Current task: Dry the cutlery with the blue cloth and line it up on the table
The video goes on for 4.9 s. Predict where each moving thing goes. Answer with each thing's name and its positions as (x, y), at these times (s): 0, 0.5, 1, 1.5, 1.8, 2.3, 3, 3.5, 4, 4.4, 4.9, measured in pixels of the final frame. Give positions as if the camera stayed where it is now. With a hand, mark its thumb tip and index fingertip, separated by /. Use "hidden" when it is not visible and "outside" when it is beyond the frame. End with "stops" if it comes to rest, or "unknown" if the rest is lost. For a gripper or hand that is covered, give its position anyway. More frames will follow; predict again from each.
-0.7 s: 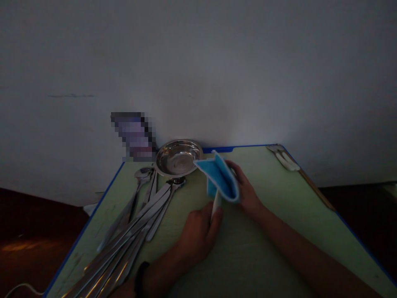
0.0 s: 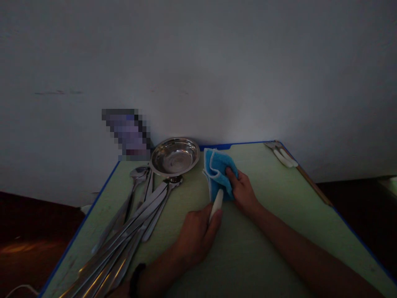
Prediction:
white-handled fork: (219, 197) (209, 196) (211, 194) (215, 192) (222, 189) (225, 190) (222, 192) (217, 185) (206, 178) (214, 182) (214, 181)
blue cloth: (220, 174) (217, 174) (218, 172) (219, 172) (226, 167) (227, 165) (222, 169) (230, 164) (228, 163) stops
left hand: (221, 210)/(219, 224) (209, 200)/(211, 197) (213, 203)/(212, 202) (211, 205)/(216, 202) (215, 212)/(221, 196) (225, 219)/(231, 206) (221, 218)/(227, 210) (207, 202)/(213, 198) (204, 196)/(205, 188) (209, 201)/(212, 192) (207, 203)/(211, 193)
right hand: (227, 170)/(223, 178) (223, 171)/(218, 170) (224, 168)/(218, 166) (228, 165)/(220, 166) (236, 161)/(224, 162) (230, 164)/(224, 168) (227, 164)/(219, 170) (241, 159)/(228, 159) (232, 168)/(223, 161) (228, 175)/(226, 158) (231, 172)/(233, 162)

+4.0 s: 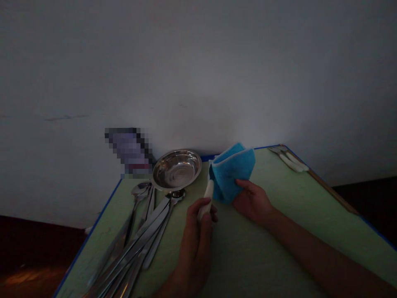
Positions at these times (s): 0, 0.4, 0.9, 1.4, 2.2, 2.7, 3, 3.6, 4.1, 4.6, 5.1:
white-handled fork: (209, 190) (218, 194) (218, 193) (206, 190) (232, 210) (226, 206) (232, 218) (223, 211) (211, 192) (207, 190) (219, 206)
blue cloth: (232, 172) (234, 172) (231, 172) (234, 173) (231, 182) (225, 181) (232, 180) (229, 178) (246, 165) (232, 173) (220, 181)
left hand: (208, 212)/(209, 202) (214, 217)/(216, 206) (212, 219)/(216, 208) (200, 218)/(204, 206) (232, 239)/(240, 235) (225, 231)/(233, 224) (229, 250)/(240, 247) (215, 239)/(228, 233) (204, 226)/(215, 220) (207, 229)/(215, 219) (218, 229)/(229, 224)
right hand: (236, 178)/(226, 170) (233, 185)/(230, 167) (236, 182)/(236, 171) (245, 170)/(239, 167) (233, 178)/(229, 187) (229, 182)/(224, 184) (237, 172)/(230, 178) (229, 181)/(226, 183) (249, 171)/(248, 165) (236, 184)/(234, 173) (235, 201)/(227, 186)

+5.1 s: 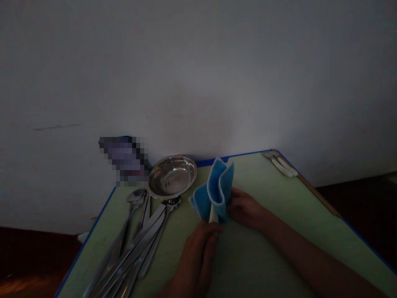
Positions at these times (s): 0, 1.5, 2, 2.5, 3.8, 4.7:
white-handled fork: (213, 215) hidden hidden hidden hidden (229, 198)
blue cloth: (214, 190) (230, 196) (236, 225) (235, 231) (249, 215) (255, 204)
left hand: (212, 238)/(223, 232) (205, 228)/(202, 237) (200, 229)/(206, 239) (205, 229)/(211, 243) (205, 229)/(207, 243) (219, 203)/(209, 212)
right hand: (229, 210)/(221, 195) (228, 192)/(222, 195) (231, 224)/(236, 229) (230, 226)/(237, 233) (248, 219)/(252, 217) (259, 207)/(255, 204)

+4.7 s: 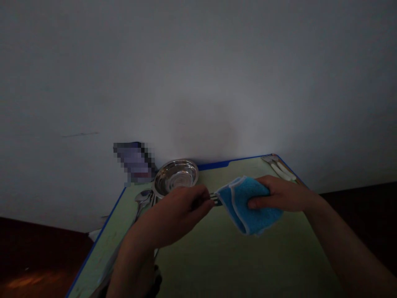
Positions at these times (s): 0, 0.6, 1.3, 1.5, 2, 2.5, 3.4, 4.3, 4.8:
blue cloth: (248, 204) (242, 208) (249, 221) (252, 219) (255, 231) (237, 227) (241, 246) (252, 247) (248, 244)
left hand: (214, 202)/(206, 210) (210, 199)/(204, 213) (215, 210)/(209, 223) (216, 211)/(209, 223) (214, 189)/(205, 206) (214, 188)/(207, 202) (219, 191)/(210, 205) (228, 198)/(217, 219) (206, 189)/(199, 204)
right hand: (250, 207)/(248, 205) (239, 210)/(242, 208) (243, 218)/(260, 219) (250, 217)/(264, 220) (257, 235)/(253, 227) (238, 210)/(223, 196) (223, 212)/(233, 221) (229, 214)/(236, 222) (229, 212)/(236, 220)

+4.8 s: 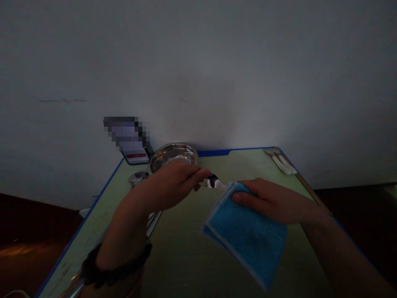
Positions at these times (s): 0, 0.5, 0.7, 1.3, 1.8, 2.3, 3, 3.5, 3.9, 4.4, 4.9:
white-handled fork: (223, 187) (220, 184) (221, 184) (190, 155) (213, 168) (250, 166) (261, 162) (264, 163) (265, 163) (264, 160) (269, 158)
blue cloth: (248, 232) (251, 230) (245, 224) (253, 215) (219, 224) stops
left hand: (210, 173)/(200, 189) (205, 168)/(194, 185) (205, 169)/(195, 185) (165, 152)/(162, 168) (193, 157)/(190, 170) (223, 171)/(220, 164) (233, 185)/(234, 183) stops
right hand: (234, 199)/(238, 208) (236, 201)/(241, 207) (232, 197)/(240, 205) (243, 182)/(242, 192) (234, 193)/(222, 183) (253, 171)/(251, 177) (266, 165)/(262, 160) (268, 167)/(266, 159) (270, 166)/(267, 160) (270, 170)/(264, 163) (275, 168)/(269, 160)

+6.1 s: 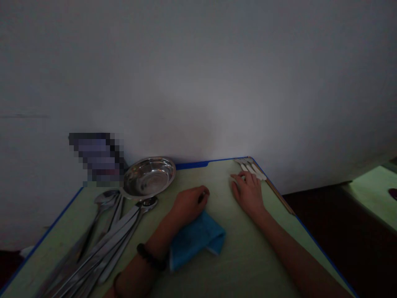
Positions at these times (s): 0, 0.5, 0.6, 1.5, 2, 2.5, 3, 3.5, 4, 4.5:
blue cloth: (197, 239) (167, 246) (162, 239) (175, 232) (175, 232) (175, 232) (189, 223) (204, 235) (211, 178) (144, 205)
long steel spoon: (110, 244) (110, 244) (110, 244) (110, 244) (110, 244) (98, 263) (113, 256) (113, 235) (113, 228) (93, 241)
left hand: (206, 196)/(208, 195) (134, 228)/(129, 230) (118, 227)/(112, 226) (113, 232)/(116, 224) (115, 232)/(115, 225) (120, 232)/(115, 229) (143, 229)/(145, 219) (147, 200)/(148, 215) (145, 201)/(147, 214) (137, 207)/(147, 214)
right hand: (235, 183)/(232, 176) (183, 222)/(181, 206) (180, 216)/(180, 204) (182, 213)/(181, 206) (182, 213)/(180, 206) (182, 213)/(182, 206) (196, 207)/(186, 197) (197, 215)/(195, 207) (225, 156)/(223, 160) (160, 187)/(158, 198)

